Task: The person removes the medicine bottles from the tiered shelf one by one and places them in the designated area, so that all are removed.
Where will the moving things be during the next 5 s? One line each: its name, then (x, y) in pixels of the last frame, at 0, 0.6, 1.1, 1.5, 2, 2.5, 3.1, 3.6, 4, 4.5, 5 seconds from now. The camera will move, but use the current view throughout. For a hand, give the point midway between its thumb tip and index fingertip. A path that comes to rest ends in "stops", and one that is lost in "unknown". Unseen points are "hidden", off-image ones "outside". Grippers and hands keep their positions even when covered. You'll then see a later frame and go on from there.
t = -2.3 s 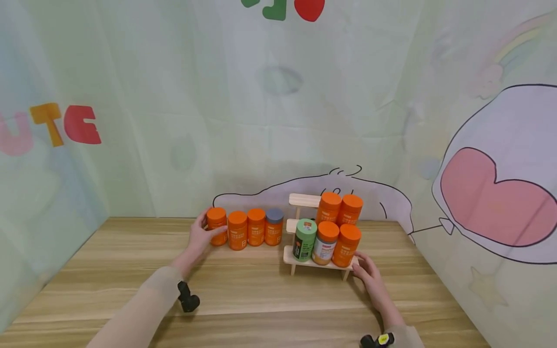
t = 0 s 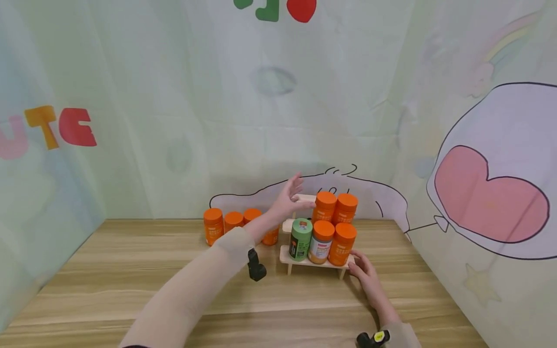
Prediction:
orange medicine bottle: (325, 207) (325, 207) (324, 206) (325, 206) (323, 206) (310, 202) (283, 198) (269, 207) (267, 218) (268, 230) (270, 237)
left hand: (297, 187) (315, 198) (317, 201) (317, 202) (315, 200) (303, 193) (276, 187) (262, 197) (260, 207) (262, 219) (263, 225)

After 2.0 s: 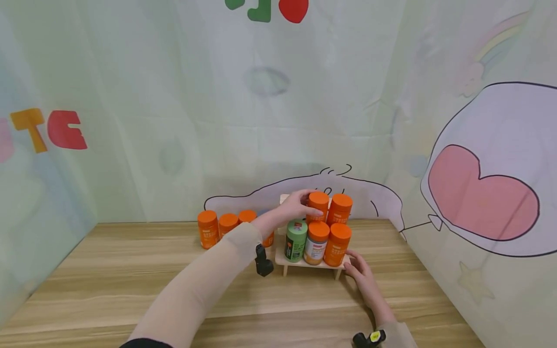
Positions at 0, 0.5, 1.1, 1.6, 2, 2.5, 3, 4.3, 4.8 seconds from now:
orange medicine bottle: (318, 207) (305, 203) (277, 199) (263, 209) (260, 220) (261, 233) (263, 239) stops
left hand: (310, 201) (298, 194) (270, 188) (257, 198) (255, 208) (257, 220) (258, 226) (258, 231) (255, 226)

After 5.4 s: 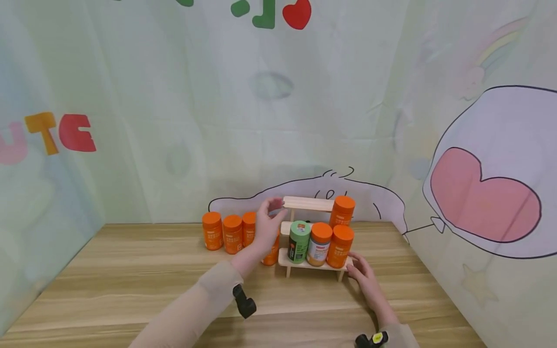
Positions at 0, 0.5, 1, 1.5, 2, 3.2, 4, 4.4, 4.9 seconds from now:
orange medicine bottle: (343, 212) (343, 212) (343, 212) (343, 210) (341, 209) (289, 187) (247, 202) (245, 215) (245, 232)
left hand: (274, 203) (316, 187) (332, 199) (335, 205) (333, 205) (281, 176) (241, 190) (239, 204) (238, 221)

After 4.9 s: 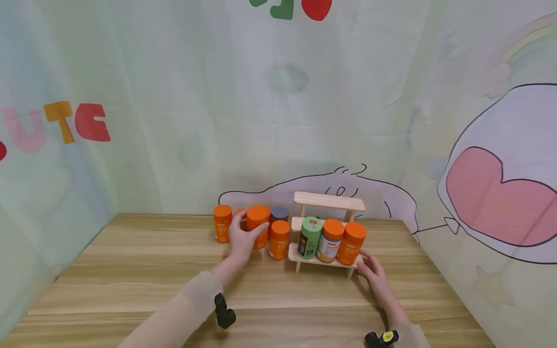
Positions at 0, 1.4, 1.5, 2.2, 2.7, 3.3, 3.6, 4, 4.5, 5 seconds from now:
orange medicine bottle: (259, 226) (260, 240) stops
left hand: (250, 215) (251, 228) (250, 228) (251, 222) (270, 212) (297, 222) (301, 225) stops

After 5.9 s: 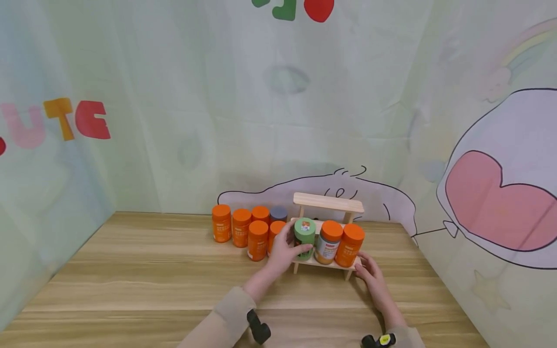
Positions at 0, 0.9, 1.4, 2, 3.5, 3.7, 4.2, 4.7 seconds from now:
green medicine bottle: (304, 239) (274, 221) (245, 219) (230, 232) (235, 243) stops
left hand: (296, 230) (266, 213) (237, 208) (222, 222) (227, 233) (228, 233) (228, 232) (231, 217)

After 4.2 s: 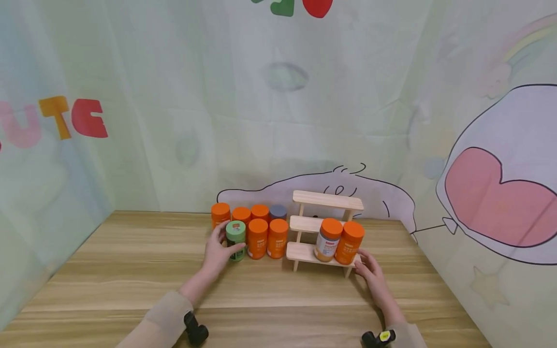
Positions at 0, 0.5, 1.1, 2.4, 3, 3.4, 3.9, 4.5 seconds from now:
white-labeled bottle with orange cap: (328, 240) (328, 240) (328, 240) (328, 240) (327, 240) (327, 240) (323, 240) (304, 234)
left hand: (228, 231) (230, 215) (280, 208) (322, 229) (322, 231) (322, 231) (318, 230) (297, 224)

